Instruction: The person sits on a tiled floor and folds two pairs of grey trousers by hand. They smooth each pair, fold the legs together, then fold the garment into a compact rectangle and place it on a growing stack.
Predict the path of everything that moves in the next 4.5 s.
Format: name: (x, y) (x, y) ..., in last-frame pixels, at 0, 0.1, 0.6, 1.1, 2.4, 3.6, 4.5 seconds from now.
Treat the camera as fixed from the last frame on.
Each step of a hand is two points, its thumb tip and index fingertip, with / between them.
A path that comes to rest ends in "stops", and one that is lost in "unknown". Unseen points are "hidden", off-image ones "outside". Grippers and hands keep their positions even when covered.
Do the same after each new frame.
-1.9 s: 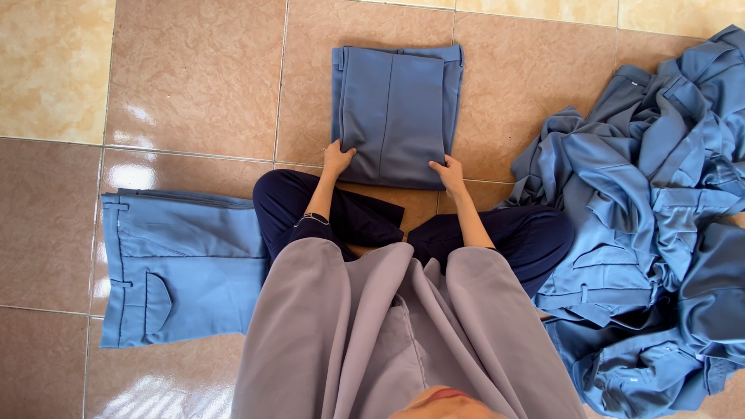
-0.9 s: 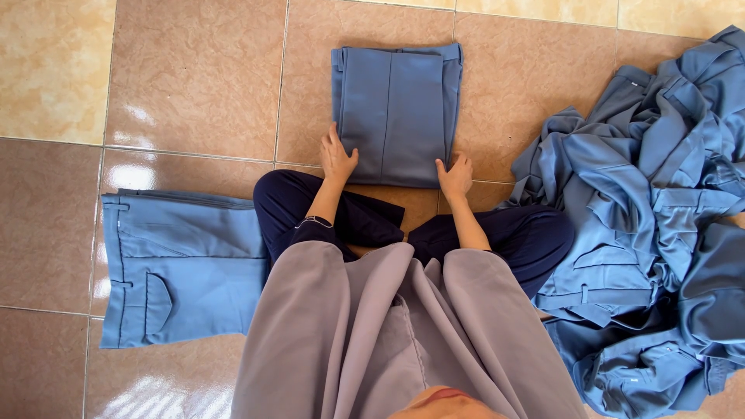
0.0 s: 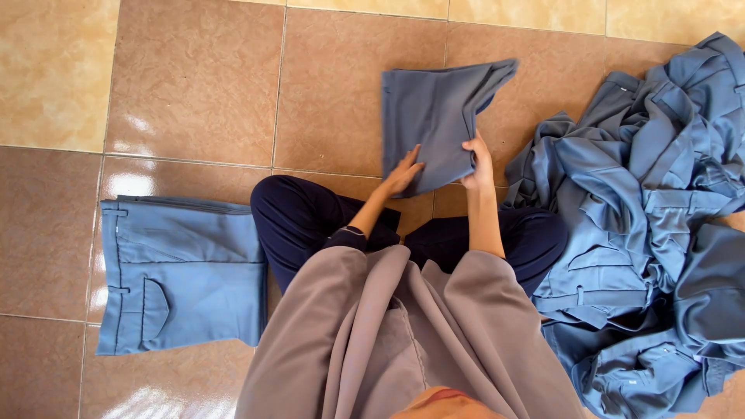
grey-blue trousers: (438, 126) (446, 111) (402, 132) (402, 134) (401, 126) (401, 130) (405, 153)
left hand: (425, 161)/(420, 142) (432, 157)/(439, 144) (344, 146)/(353, 145) (360, 157)/(347, 152) (372, 159)/(354, 160) (353, 162)/(341, 146) (367, 153)/(355, 148)
right hand: (460, 142)/(466, 114) (445, 131)/(447, 103) (359, 179)/(365, 163) (450, 170)/(467, 155) (433, 169)/(436, 167) (438, 171)/(450, 160) (437, 163)/(448, 162)

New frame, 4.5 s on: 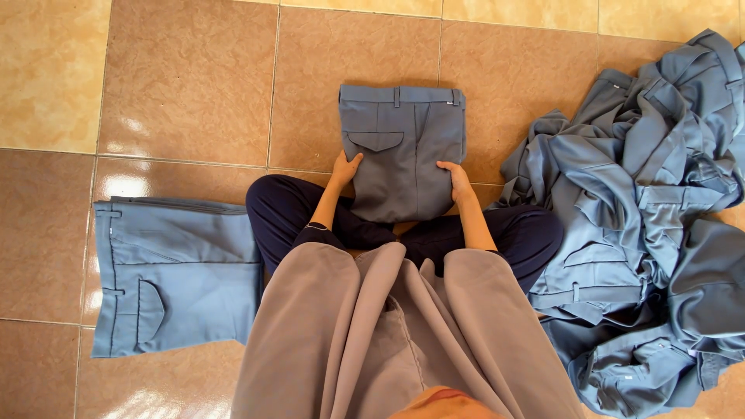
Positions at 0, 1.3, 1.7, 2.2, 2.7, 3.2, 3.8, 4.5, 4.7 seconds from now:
grey-blue trousers: (402, 151) (310, 139) (240, 179) (184, 250) (209, 255) (210, 255) (202, 258) (200, 238) (200, 238)
left hand: (364, 151)/(352, 147) (206, 191)/(211, 189) (121, 279)/(134, 281) (91, 386)/(107, 385) (178, 335)/(175, 341) (184, 328)/(182, 331) (189, 296)/(160, 306) (191, 291)/(161, 299) (187, 277)/(154, 282)
right hand: (434, 160)/(445, 160) (335, 144)/(347, 125) (237, 180)/(247, 155) (142, 262)/(133, 232) (221, 228)/(224, 225) (213, 243)/(209, 226) (188, 273)/(167, 253) (193, 269)/(172, 249) (180, 260)/(159, 239)

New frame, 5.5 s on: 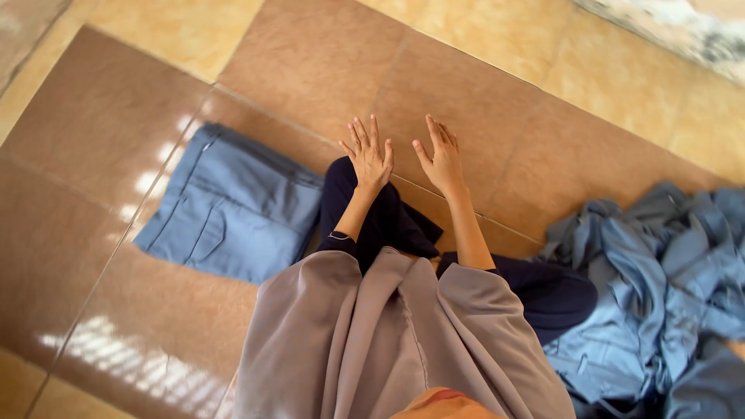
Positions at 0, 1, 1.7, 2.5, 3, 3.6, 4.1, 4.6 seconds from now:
grey-blue trousers: hidden (645, 279) (645, 279) (645, 289) (671, 304) (657, 300) (646, 313) (641, 319)
left hand: (388, 141)/(373, 116) (595, 255)/(607, 227) (578, 336)/(606, 326) (592, 336)/(612, 324) (646, 358)/(653, 305) (615, 329)/(618, 317) (681, 374)/(655, 300) (618, 323)/(618, 293)
right hand: (413, 144)/(425, 115) (636, 286)/(670, 288) (592, 339)/(623, 356) (631, 329)/(636, 338) (580, 337)/(585, 349) (625, 345)/(646, 376) (610, 341)/(614, 332) (643, 372)/(639, 361)

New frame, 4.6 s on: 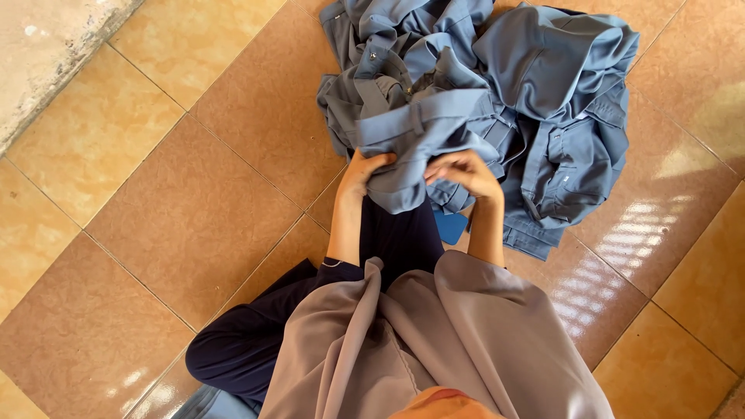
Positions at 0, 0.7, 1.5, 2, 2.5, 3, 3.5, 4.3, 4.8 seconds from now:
grey-blue trousers: (410, 126) (409, 134) (330, 129) (234, 197) (243, 196) (237, 198) (244, 203) (260, 197) (256, 201)
left hand: (401, 157)/(383, 135) (365, 149)/(346, 132) (263, 182)/(241, 179) (185, 259)/(169, 269) (223, 257)/(205, 263) (229, 259)/(209, 258) (205, 265)/(189, 271) (221, 267)/(223, 268) (211, 275)/(194, 279)
right hand: (436, 174)/(427, 170) (462, 114)/(467, 108) (354, 128)/(354, 118) (253, 177)/(249, 170) (288, 189)/(295, 154) (229, 211)/(233, 178) (248, 283)/(237, 282) (232, 241)/(231, 230) (257, 229)/(263, 232)

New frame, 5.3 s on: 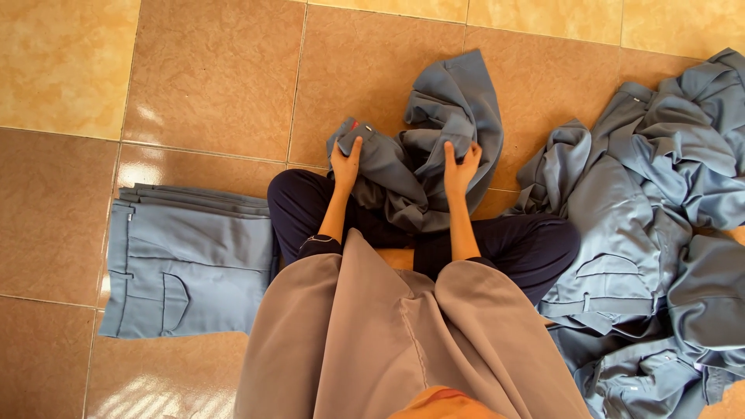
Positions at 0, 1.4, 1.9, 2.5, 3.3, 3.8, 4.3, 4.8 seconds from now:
grey-blue trousers: (431, 149) (431, 167) (405, 157) (386, 147) (471, 67) (438, 111) (434, 111) (376, 105)
left hand: (367, 130)/(344, 129) (357, 101)/(338, 101) (334, 83)/(320, 77) (293, 68)/(289, 63) (311, 82)/(292, 68) (306, 128)/(266, 126) (377, 166)/(372, 156) (307, 144)/(302, 149)
right hand: (445, 143)/(456, 141) (370, 135)/(358, 102) (402, 146)/(400, 141) (389, 220)/(406, 194) (572, 120)/(627, 99) (455, 173)/(455, 174) (451, 173)/(452, 173) (449, 179)/(462, 155)

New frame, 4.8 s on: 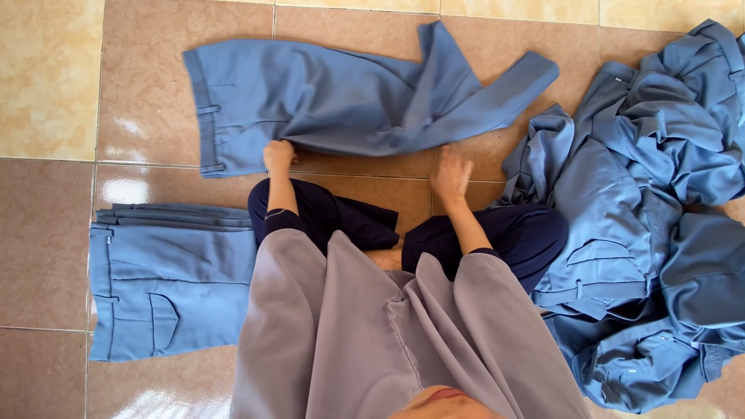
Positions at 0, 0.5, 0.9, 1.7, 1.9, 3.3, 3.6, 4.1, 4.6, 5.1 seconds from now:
grey-blue trousers: (355, 102) (327, 98) (324, 110) (322, 109) (312, 111) (308, 121) (312, 124) stops
left hand: (288, 148)/(284, 153) (346, 155)/(335, 122) (365, 181)/(345, 140) (342, 149)/(314, 133) (320, 140)/(288, 134) (360, 174)/(366, 170) (366, 182)/(367, 170) (369, 182)/(370, 170) (364, 177)/(367, 150) (360, 174)/(359, 148)
right hand: (434, 172)/(445, 147) (426, 174)/(427, 151) (428, 161)/(419, 139) (456, 163)/(469, 164) (446, 159)/(478, 148) (395, 157)/(394, 145) (357, 150)/(359, 141) (417, 155)/(428, 145) (407, 177)/(416, 157) (429, 106)/(431, 92)

